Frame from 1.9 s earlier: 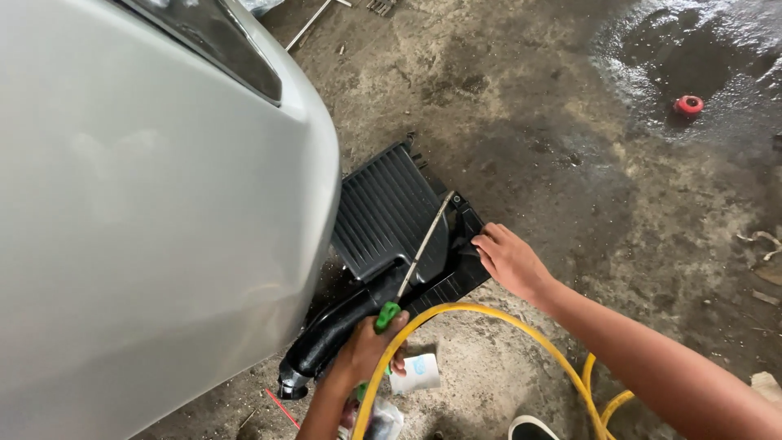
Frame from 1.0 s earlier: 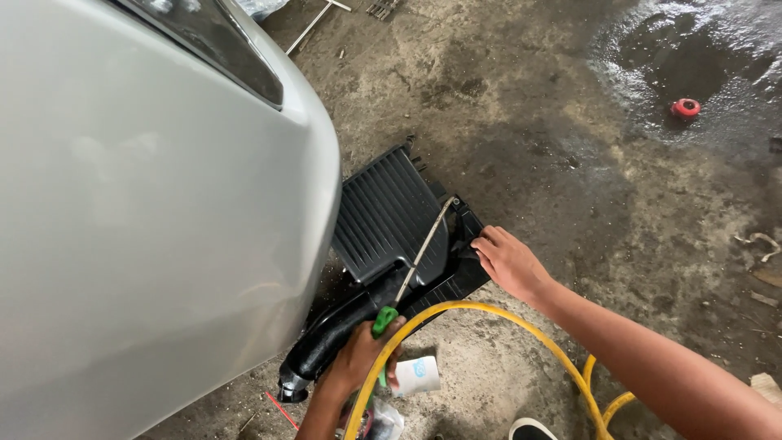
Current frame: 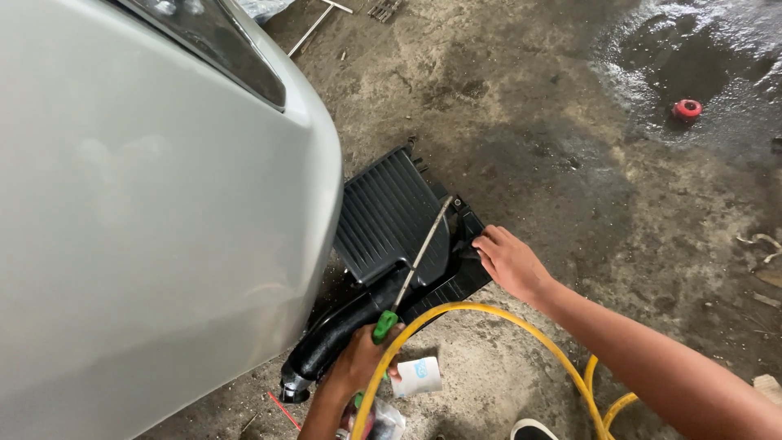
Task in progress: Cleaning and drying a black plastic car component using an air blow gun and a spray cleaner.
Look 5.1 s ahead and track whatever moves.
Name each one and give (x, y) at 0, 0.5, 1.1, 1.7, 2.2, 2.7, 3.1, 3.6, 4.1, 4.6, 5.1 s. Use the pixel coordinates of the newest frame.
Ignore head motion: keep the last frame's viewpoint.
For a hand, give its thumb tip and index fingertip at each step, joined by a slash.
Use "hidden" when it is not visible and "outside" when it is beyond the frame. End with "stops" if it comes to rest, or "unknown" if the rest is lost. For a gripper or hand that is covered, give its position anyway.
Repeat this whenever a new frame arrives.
green air blow gun with yellow hose: (385, 324) (396, 308) (400, 305) (396, 313) (388, 333) (390, 335) (391, 321) (388, 303) stops
small black sponge: (467, 251) (450, 203) (450, 208) (458, 236) (454, 253) (453, 261) (457, 258) (459, 236) (462, 240) (466, 249) (455, 273)
left hand: (398, 325)/(399, 354) (412, 306)/(403, 277) (414, 303)/(394, 275) (410, 310)/(412, 303) (403, 336)/(404, 342) (405, 342)/(404, 343) (406, 318)/(413, 315) (405, 307)/(398, 284) stops
right hand: (480, 254)/(476, 247) (452, 231)/(456, 222) (460, 232)/(450, 227) (466, 260)/(455, 255) (457, 272)/(453, 275) (455, 285)/(450, 283) (471, 284)/(454, 274) (472, 250)/(468, 245) (477, 248)/(471, 245) (485, 259)/(481, 254) (466, 286)/(463, 282)

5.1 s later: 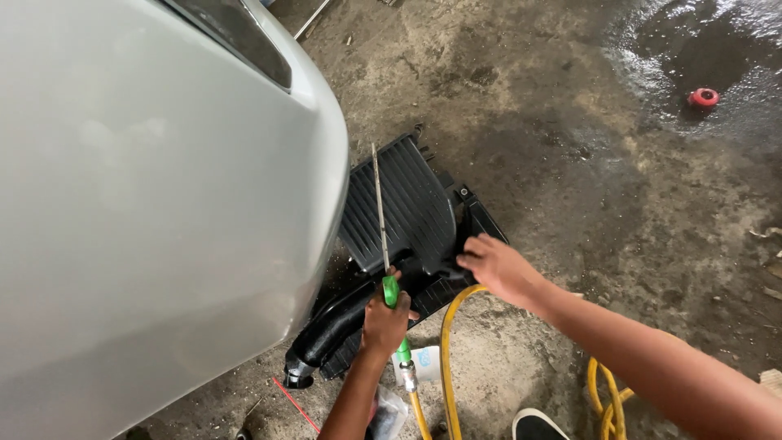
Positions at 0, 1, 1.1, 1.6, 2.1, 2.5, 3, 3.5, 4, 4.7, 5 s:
green air blow gun with yellow hose: (390, 291) (390, 299) (400, 308) (388, 343) (411, 331) (415, 334) (406, 334) (413, 322) (410, 313) (415, 325) (394, 336)
small black sponge: (458, 262) (449, 273) (447, 274) (451, 273) (459, 261) (459, 259) (459, 245) (461, 251) (459, 260) (445, 277) (459, 260)
left hand: (407, 297)/(402, 268) (412, 296)/(423, 320) (421, 302)/(430, 321) (406, 336)/(415, 340) (441, 331)/(427, 328) (436, 330)/(409, 323) (418, 329)/(416, 318) (423, 320)/(416, 301) (424, 313)/(415, 304) (440, 327)/(424, 308) (426, 341)/(407, 355)
right hand: (469, 274)/(466, 271) (468, 283)/(450, 274) (463, 275)/(451, 272) (465, 276)/(456, 274) (475, 265)/(462, 256) (475, 265)/(462, 254) (482, 245)/(465, 230) (480, 254)/(464, 249) (477, 269)/(461, 254) (464, 284)/(450, 280) (474, 263)/(467, 254)

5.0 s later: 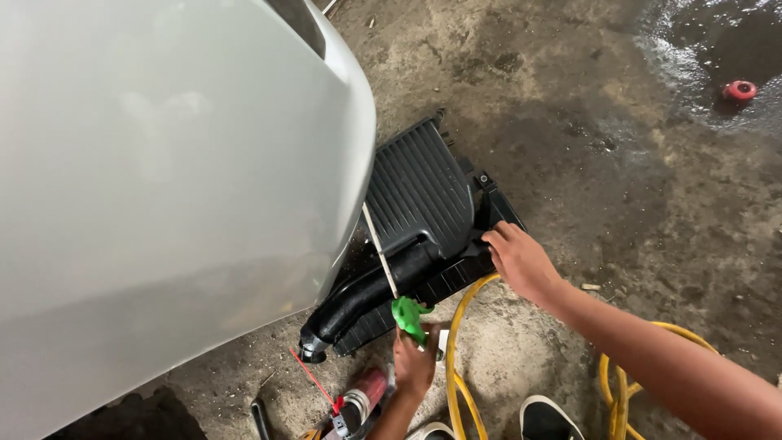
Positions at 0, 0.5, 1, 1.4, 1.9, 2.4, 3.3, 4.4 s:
green air blow gun with yellow hose: (408, 318) (413, 322) (421, 286) (413, 289) (423, 285) (423, 270) (421, 281) (417, 326)
small black sponge: (477, 246) (475, 250) (482, 230) (483, 233) (492, 253) (500, 256) (500, 255) (411, 306)
left hand: (439, 324)/(420, 338) (438, 322)/(433, 315) (438, 292)/(442, 306) (429, 295)/(433, 307) (436, 294)/(440, 306) (437, 282)/(438, 304) (433, 290)/(436, 301) (436, 325)/(402, 312)
right hand: (492, 249)/(485, 241) (492, 255)/(483, 246) (496, 232)/(487, 224) (497, 237)/(488, 228) (500, 255)/(495, 254) (510, 259)/(507, 256) (510, 257)/(507, 254) (411, 306)/(403, 302)

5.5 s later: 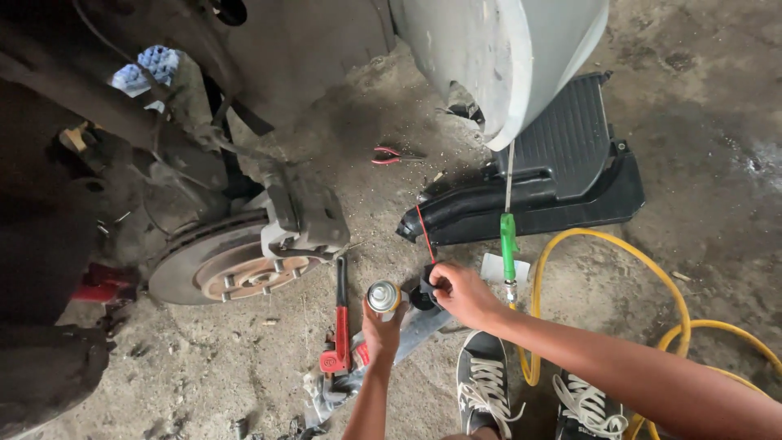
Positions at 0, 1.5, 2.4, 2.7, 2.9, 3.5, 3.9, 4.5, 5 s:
yellow and white spray can: (384, 301) (469, 278) (472, 287) (443, 259) (435, 249) (496, 249) (443, 248) (486, 254) (471, 256)
small black sponge: (430, 282) (504, 246) (500, 255) stops
left hand: (406, 304)/(373, 291) (484, 250)/(454, 208) (500, 254)/(472, 215) (464, 231)/(434, 195) (455, 230)/(432, 192) (511, 262)/(510, 223) (462, 231)/(436, 187) (508, 272)/(505, 225) (493, 257)/(474, 216)
right hand: (435, 292)/(434, 291) (500, 249)/(498, 240) (498, 255)/(497, 247) (499, 258)/(498, 251) (499, 257)/(498, 250) (504, 260)/(503, 254) (500, 259)/(498, 252) stops

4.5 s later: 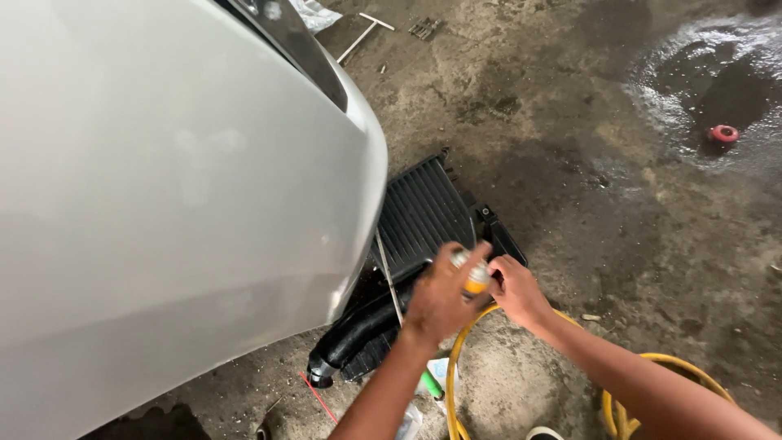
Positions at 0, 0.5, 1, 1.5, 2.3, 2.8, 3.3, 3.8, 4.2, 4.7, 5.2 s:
yellow and white spray can: (472, 276) (457, 278) (481, 265) (456, 264) (420, 297) (413, 293) (388, 283) (395, 274) (361, 288) (361, 288) hidden
small black sponge: (496, 277) (494, 278) (493, 278) (493, 278) (465, 265) (451, 266) (444, 238) (434, 243) (485, 206) (464, 191) (455, 190)
left hand: (497, 293)/(492, 247) (483, 279)/(463, 239) (503, 282)/(497, 230) (479, 269)/(461, 221) (436, 270)/(396, 235) (442, 291)/(400, 259) (410, 284)/(378, 266) (417, 279)/(384, 261) (437, 264)/(429, 243) (441, 235)/(434, 210) (454, 274)/(426, 234)
right hand: (494, 282)/(493, 276) (490, 281)/(489, 274) (488, 279)/(491, 274) (490, 280)/(489, 272) (472, 268)/(464, 258) (445, 265)/(441, 254) (449, 242)/(442, 232) (439, 244)/(435, 241) (478, 205)/(476, 199) (469, 192)/(460, 185) (459, 209)/(449, 191)

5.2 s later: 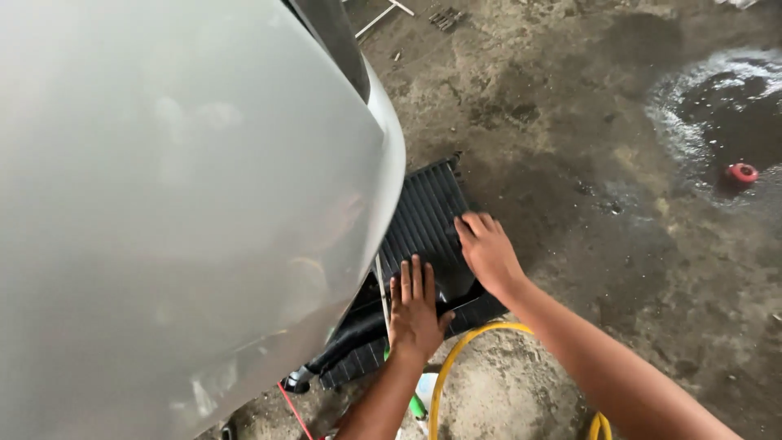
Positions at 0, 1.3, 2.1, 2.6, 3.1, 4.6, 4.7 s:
small black sponge: (463, 220) (459, 217) (476, 247) (480, 258) (480, 263) (451, 242) (462, 258)
right hand: (466, 241)/(457, 221) (464, 234)/(451, 220) (473, 259)/(470, 252) (482, 273)/(476, 264) (477, 279)/(474, 275) (454, 251)/(449, 246) (461, 270)/(458, 265)

